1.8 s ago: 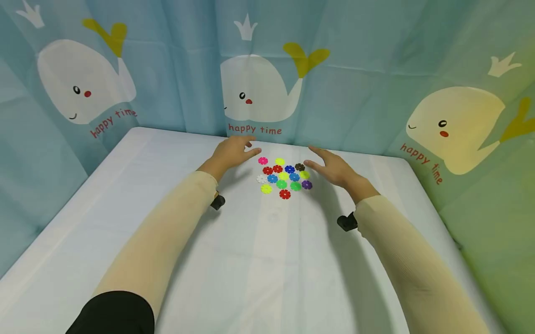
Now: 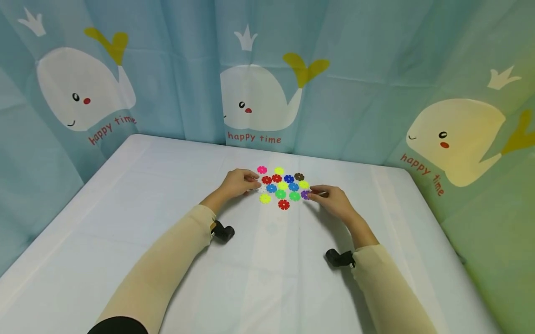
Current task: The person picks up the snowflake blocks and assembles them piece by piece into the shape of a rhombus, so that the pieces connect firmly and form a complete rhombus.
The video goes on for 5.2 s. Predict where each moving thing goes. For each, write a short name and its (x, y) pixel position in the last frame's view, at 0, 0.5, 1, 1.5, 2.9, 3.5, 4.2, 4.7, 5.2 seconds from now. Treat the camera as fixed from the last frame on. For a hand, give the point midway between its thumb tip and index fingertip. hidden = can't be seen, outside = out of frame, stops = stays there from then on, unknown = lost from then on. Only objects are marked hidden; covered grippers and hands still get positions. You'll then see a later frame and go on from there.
white snowflake block: (261, 188) (261, 188) (261, 187) (260, 187) (257, 188) (260, 195) (264, 201) (268, 203) (274, 203)
purple snowflake block: (306, 195) (306, 195) (306, 194) (306, 194) (311, 195) (308, 199) (303, 203) (296, 206) (292, 205)
left hand: (270, 182) (271, 185) (271, 187) (270, 188) (267, 184) (269, 192) (276, 200) (280, 201) (286, 201)
right hand: (320, 192) (318, 194) (319, 194) (318, 195) (323, 195) (320, 200) (315, 204) (308, 206) (303, 206)

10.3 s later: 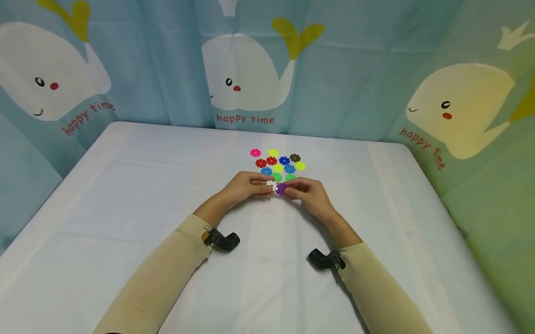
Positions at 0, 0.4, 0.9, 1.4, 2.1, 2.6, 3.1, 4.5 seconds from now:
right hand: (294, 188) (295, 189) (294, 191) (294, 190) (293, 189) (292, 190) (290, 191) (303, 177)

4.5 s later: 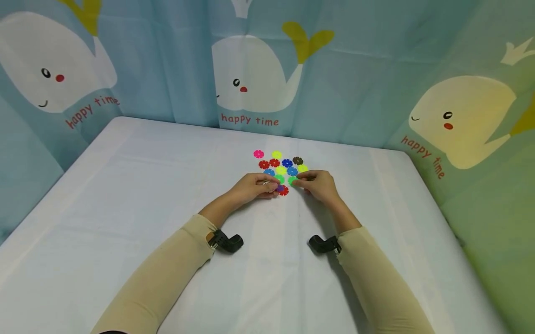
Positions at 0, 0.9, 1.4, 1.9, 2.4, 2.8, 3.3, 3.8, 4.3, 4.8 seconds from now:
green snowflake block: (293, 181) (295, 181) (297, 179) (299, 178) (303, 178) (300, 181) (295, 186) (291, 190) (289, 192) (287, 193)
right hand: (306, 180) (306, 182) (308, 179) (312, 178) (316, 178) (312, 180) (307, 185) (303, 186) (301, 187) (298, 189)

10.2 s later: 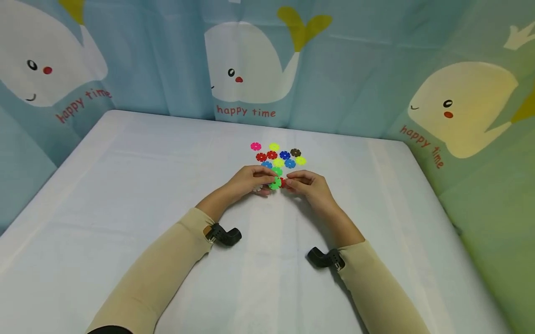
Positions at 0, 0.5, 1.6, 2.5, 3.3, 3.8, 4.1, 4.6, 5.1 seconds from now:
white snowflake block: (257, 187) (251, 185) (240, 180) (242, 182) (247, 173) stops
purple snowflake block: (266, 186) (259, 184) (249, 178) (251, 180) (254, 174) stops
green snowflake block: (275, 183) (269, 180) (258, 175) (260, 177) (263, 177) stops
left hand: (286, 178) (279, 175) (268, 171) (272, 172) stops

